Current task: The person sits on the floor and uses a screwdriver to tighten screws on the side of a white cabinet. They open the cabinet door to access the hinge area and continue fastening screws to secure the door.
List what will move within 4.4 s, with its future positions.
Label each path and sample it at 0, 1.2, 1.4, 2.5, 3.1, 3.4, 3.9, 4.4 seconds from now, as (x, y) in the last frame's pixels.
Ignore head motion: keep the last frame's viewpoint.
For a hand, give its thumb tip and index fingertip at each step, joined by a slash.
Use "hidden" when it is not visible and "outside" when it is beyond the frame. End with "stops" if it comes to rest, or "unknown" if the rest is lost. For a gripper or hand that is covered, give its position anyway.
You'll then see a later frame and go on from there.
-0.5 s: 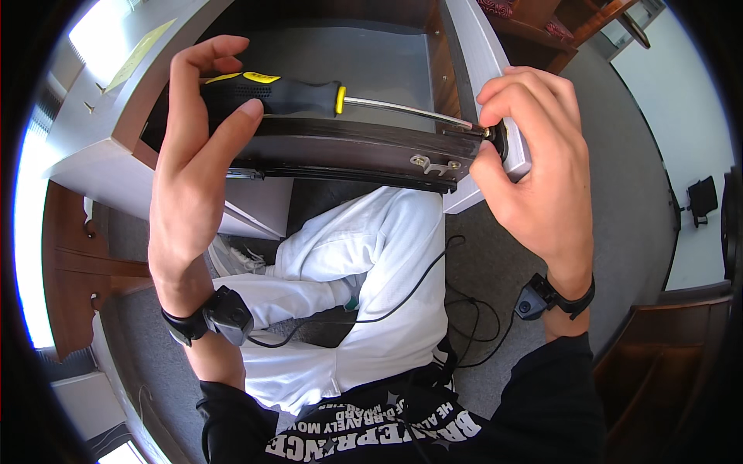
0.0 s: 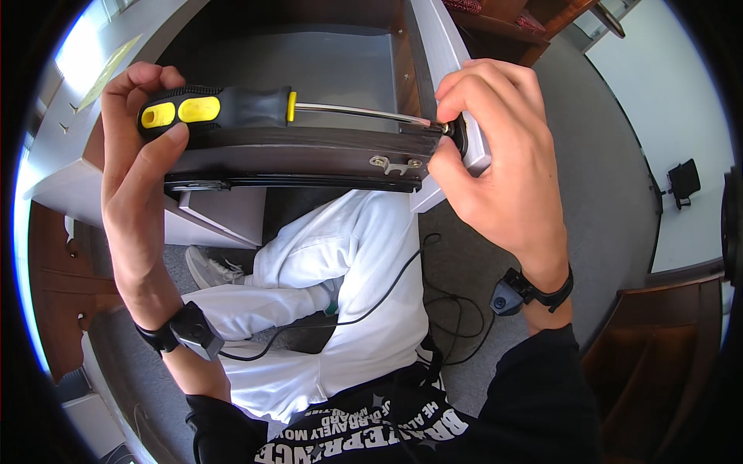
black and yellow screwdriver: (284, 107) (286, 116) (286, 109) (283, 114) (283, 112) (282, 110) (282, 114) (279, 123)
left hand: (169, 111)/(168, 62) (153, 114)/(176, 73) (156, 96)/(177, 80) (167, 104)/(177, 84) (171, 128)/(172, 84) (154, 110)/(166, 89) (175, 96)/(175, 91) (161, 131)/(164, 115)

